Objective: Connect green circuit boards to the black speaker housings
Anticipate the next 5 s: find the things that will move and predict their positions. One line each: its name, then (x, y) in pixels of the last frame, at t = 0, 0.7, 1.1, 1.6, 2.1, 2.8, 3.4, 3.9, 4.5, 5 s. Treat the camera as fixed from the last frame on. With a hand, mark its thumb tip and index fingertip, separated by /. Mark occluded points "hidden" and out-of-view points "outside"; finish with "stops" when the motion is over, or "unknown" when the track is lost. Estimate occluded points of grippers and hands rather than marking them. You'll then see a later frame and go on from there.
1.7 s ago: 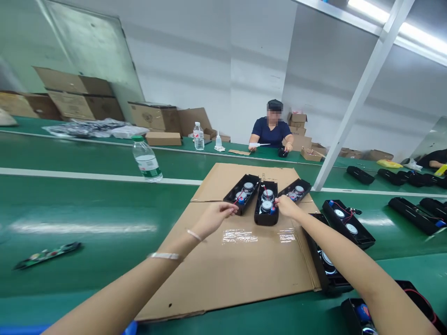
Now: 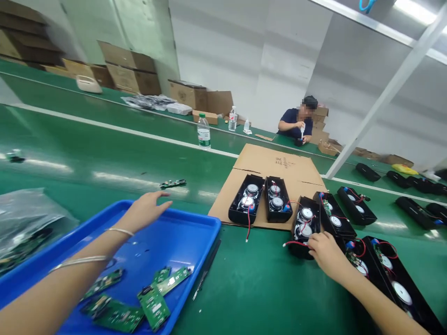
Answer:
black speaker housing: (305, 226) (272, 280) (272, 279) (279, 272) (278, 269) stops
green circuit board: (173, 184) (182, 185) (186, 193) (193, 247) (206, 293) (227, 270) (225, 278) (219, 278) (248, 293) (254, 272)
left hand: (173, 200)/(171, 197) (192, 189)/(191, 189) (199, 192)/(195, 191) (211, 230)/(211, 235) (220, 277)/(217, 265) (233, 264)/(228, 245) (235, 281)/(235, 258) (234, 276)/(223, 264) (259, 290)/(254, 279) (264, 272)/(257, 260)
right hand: (312, 250)/(308, 252) (233, 331)/(239, 279) (246, 318)/(252, 286) (238, 263)/(244, 245) (247, 244)/(245, 244) (247, 263)/(243, 272) (247, 266)/(242, 276) (260, 257)/(256, 260) (278, 257)/(275, 260) (272, 272)/(274, 282)

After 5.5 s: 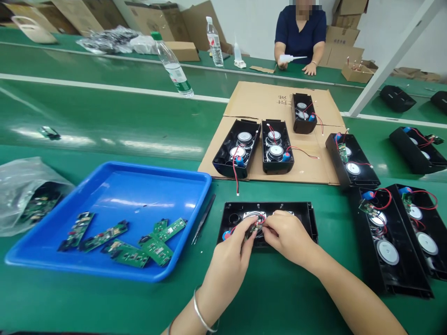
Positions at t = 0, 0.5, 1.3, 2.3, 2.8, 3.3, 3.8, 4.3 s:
left hand: (255, 233)/(258, 217) (251, 232)/(256, 221) (257, 222)/(246, 211) (254, 228)/(252, 219) (254, 232)/(252, 225) (253, 232)/(256, 227) (255, 233)/(258, 226) (253, 234)/(252, 230)
right hand: (264, 227)/(269, 239) (261, 230)/(257, 220) (272, 233)/(269, 235) (271, 216)/(269, 219) (269, 223)/(273, 236) (268, 227)/(272, 236) (265, 224)/(271, 236) (263, 229)/(261, 228)

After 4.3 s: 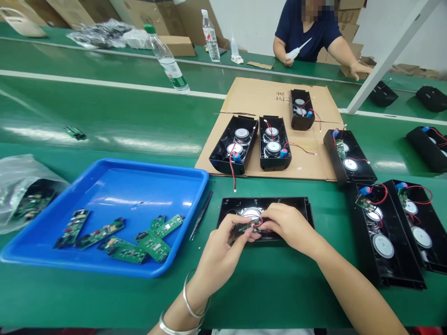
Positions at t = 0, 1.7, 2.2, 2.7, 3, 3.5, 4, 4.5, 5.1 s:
black speaker housing: (265, 220) (384, 148) (385, 137) stops
black speaker housing: (234, 144) hidden (282, 230) (292, 234) (293, 227) stops
green circuit board: (153, 246) (153, 246) (153, 246) (153, 246) (140, 234) (197, 240) (225, 215) (223, 215) (223, 224)
right hand: (260, 224)/(259, 223) (367, 144)/(392, 139) (353, 144)/(355, 129) (272, 259)/(262, 242) (228, 230)/(217, 225) (216, 218)/(209, 222) (226, 212)/(218, 222) (224, 216)/(219, 227) (218, 223)/(222, 240)

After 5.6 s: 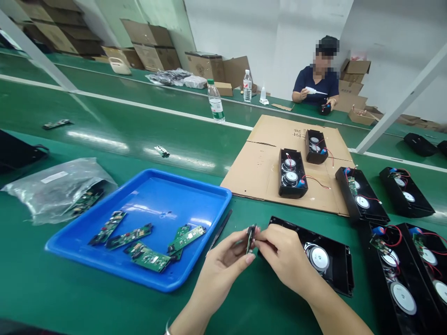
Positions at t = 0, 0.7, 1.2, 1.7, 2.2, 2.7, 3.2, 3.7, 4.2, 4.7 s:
green circuit board: (250, 239) (281, 264) (296, 247) (300, 247) (301, 250) (301, 252) (298, 242) (295, 237) (300, 245) (294, 250)
left hand: (255, 253)/(254, 227) (290, 270)/(288, 251) (302, 251)/(300, 239) (306, 254)/(306, 240) (308, 253)/(310, 247) (305, 257)/(310, 252) (305, 248)/(300, 239) (305, 242)/(299, 233) (303, 248)/(302, 238) (295, 253)/(300, 245)
right hand: (256, 239)/(251, 250) (304, 245)/(298, 243) (311, 255)/(307, 259) (312, 256)/(304, 266) (314, 254)/(306, 263) (311, 256)/(308, 260) (323, 283)/(314, 280) (322, 273)/(304, 274) (309, 256)/(307, 252) (312, 249)/(310, 257)

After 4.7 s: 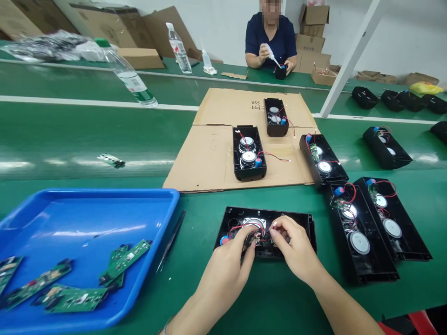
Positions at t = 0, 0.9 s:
left hand: (252, 240)/(259, 230) (252, 245)/(263, 240)
right hand: (271, 230)/(270, 238) (262, 244)/(265, 253)

